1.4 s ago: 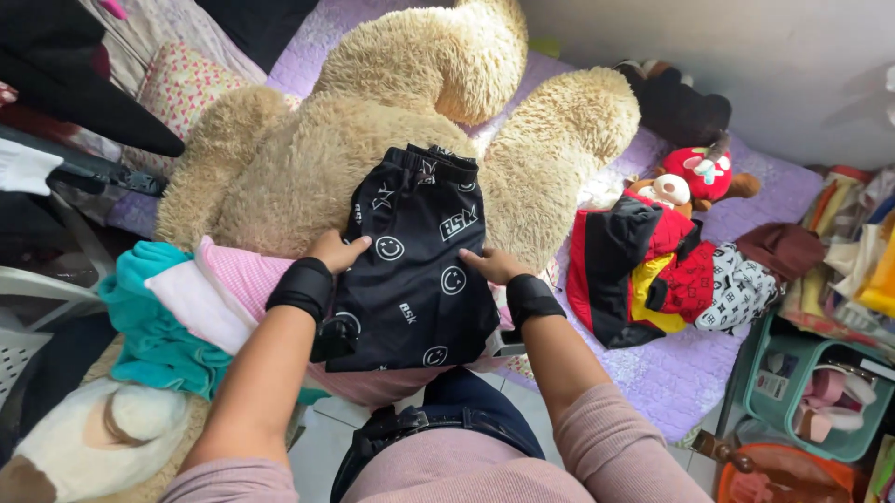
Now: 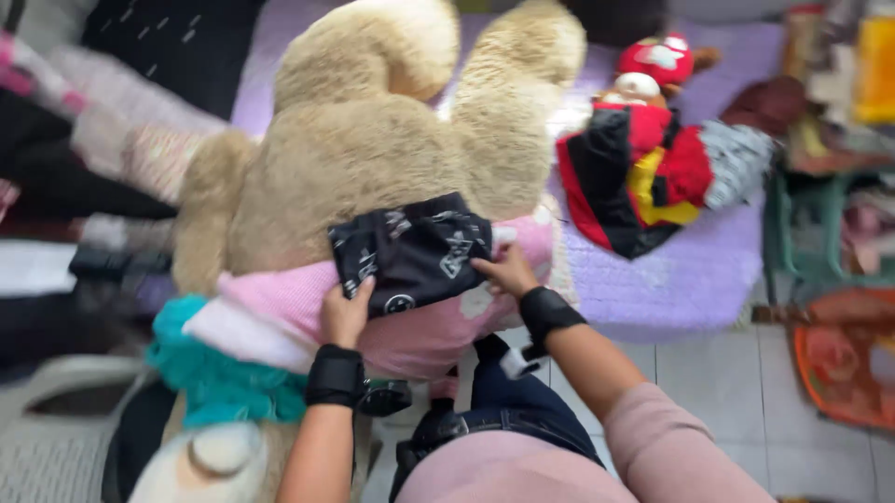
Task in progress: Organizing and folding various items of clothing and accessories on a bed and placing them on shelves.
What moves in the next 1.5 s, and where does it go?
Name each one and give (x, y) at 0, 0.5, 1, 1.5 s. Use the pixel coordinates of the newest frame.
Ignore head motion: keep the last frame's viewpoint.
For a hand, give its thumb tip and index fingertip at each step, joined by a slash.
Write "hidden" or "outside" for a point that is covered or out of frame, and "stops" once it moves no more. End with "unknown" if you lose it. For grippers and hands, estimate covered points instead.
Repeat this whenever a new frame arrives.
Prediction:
black smiley-print shorts: (411, 254) (495, 286) (813, 400) outside
left hand: (368, 282)/(349, 291) (451, 299)/(426, 258) (741, 367)/(763, 351) (830, 310)/(862, 292)
right hand: (473, 260)/(491, 252) (568, 303)/(573, 268) (874, 474)/(866, 423) outside

